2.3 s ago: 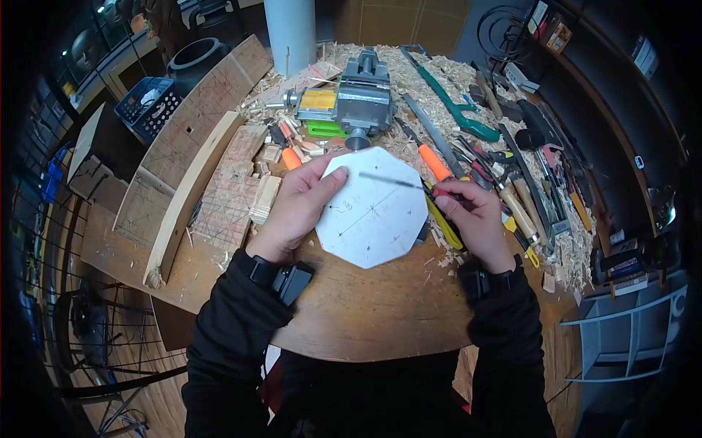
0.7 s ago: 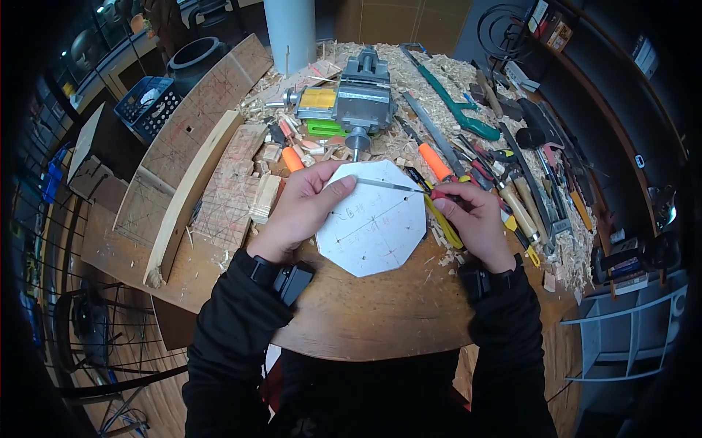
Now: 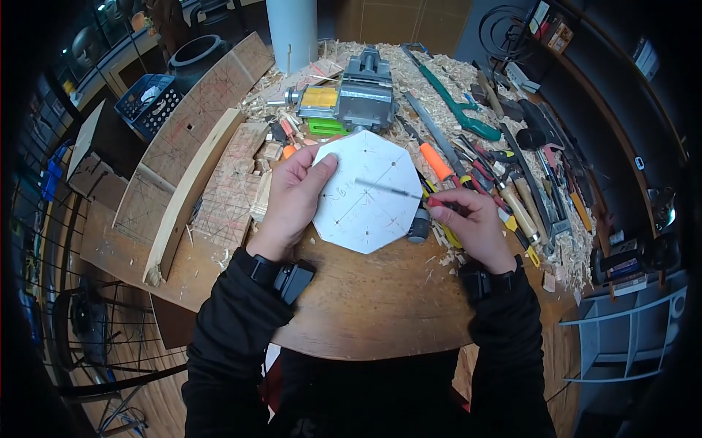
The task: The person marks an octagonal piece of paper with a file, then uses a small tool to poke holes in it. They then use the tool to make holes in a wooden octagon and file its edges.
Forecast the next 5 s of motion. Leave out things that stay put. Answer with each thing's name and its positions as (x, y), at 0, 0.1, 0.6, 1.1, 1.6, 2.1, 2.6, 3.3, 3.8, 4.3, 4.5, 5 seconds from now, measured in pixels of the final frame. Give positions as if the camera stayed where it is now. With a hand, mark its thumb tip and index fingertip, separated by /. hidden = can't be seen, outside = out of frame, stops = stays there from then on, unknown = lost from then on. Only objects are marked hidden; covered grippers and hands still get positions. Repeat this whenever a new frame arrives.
left hand: (333, 156)/(344, 147) (331, 155)/(342, 149) (335, 159)/(346, 154) (337, 161)/(349, 156) (334, 161)/(346, 155) (334, 160)/(346, 154) (339, 163)/(348, 155) (347, 172)/(355, 162) (344, 170)/(352, 161) (349, 175)/(357, 166) stops

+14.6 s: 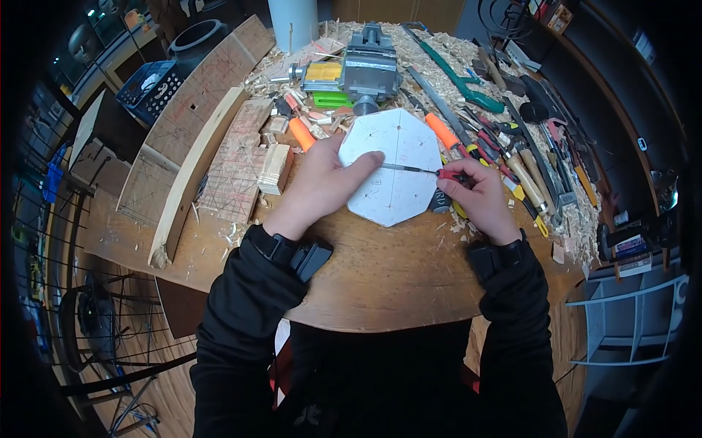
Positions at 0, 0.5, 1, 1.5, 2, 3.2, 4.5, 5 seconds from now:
octagonal wooden board with paper template: (391, 166) (391, 167) (392, 168) (395, 171) (395, 171) (402, 174) (359, 135) (372, 142)
small red-handled file: (432, 172) (432, 172) (434, 173) (438, 174) (437, 172) (442, 176) (396, 146) (401, 161)
right hand: (440, 184)/(440, 171) (441, 184)/(441, 172) (442, 185)/(442, 173) (441, 185)/(443, 174) (442, 186)/(444, 175) (445, 189)/(448, 177) (448, 204)/(454, 188) (445, 207)/(444, 181)

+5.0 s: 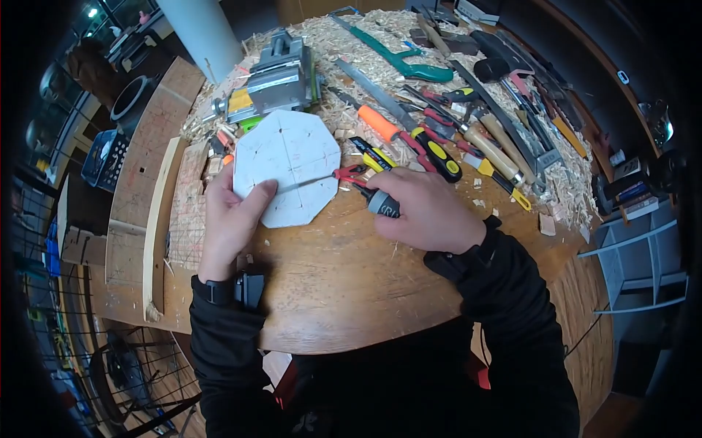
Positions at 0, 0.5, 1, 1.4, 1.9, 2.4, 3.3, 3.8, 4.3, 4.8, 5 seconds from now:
octagonal wooden board with paper template: (286, 168) (271, 149) (306, 158) (307, 161) (314, 162) (316, 161) (337, 183) (321, 196) (317, 206) (297, 205) (295, 206)
small red-handled file: (325, 177) (335, 213) stops
small grey tool with black pointed tip: (381, 203) (388, 185) (360, 191) (356, 195) (361, 194) (365, 193) (384, 186) (386, 190) (384, 188) (445, 140) (445, 140)
left hand: (273, 179)/(268, 158) (239, 159)/(240, 140) (269, 173)/(272, 144) (274, 176)/(275, 146) (285, 188)/(287, 160) (292, 188)/(297, 166) (326, 248)/(330, 183) (326, 256)/(296, 157) (317, 226)/(280, 150) (264, 164)/(272, 172) (257, 164)/(268, 169)
right hand: (385, 215)/(378, 185) (388, 197)/(381, 168) (360, 206)/(350, 167) (356, 209)/(347, 172) (362, 211)/(353, 172) (362, 207)/(358, 174) (369, 196)/(368, 171) (373, 201)/(363, 177) (373, 195)/(361, 172) (435, 141)/(438, 126) (435, 143)/(441, 129)

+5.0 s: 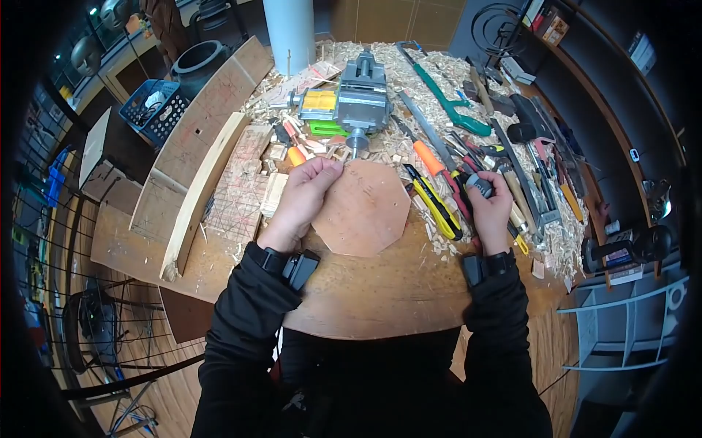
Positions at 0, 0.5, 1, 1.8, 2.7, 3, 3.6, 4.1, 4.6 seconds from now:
octagonal wooden board with paper template: (360, 208) (355, 203) (351, 202) (349, 210) (362, 206) (367, 211) (258, 156) (257, 160) (329, 194)
left hand: (337, 165)/(343, 172) (330, 160)/(337, 166) (327, 159)/(337, 163) (331, 163)/(338, 163) (330, 165)/(337, 163) (338, 172)/(345, 171) (210, 152)/(214, 144) (215, 153)/(223, 147) (290, 164)/(291, 161)

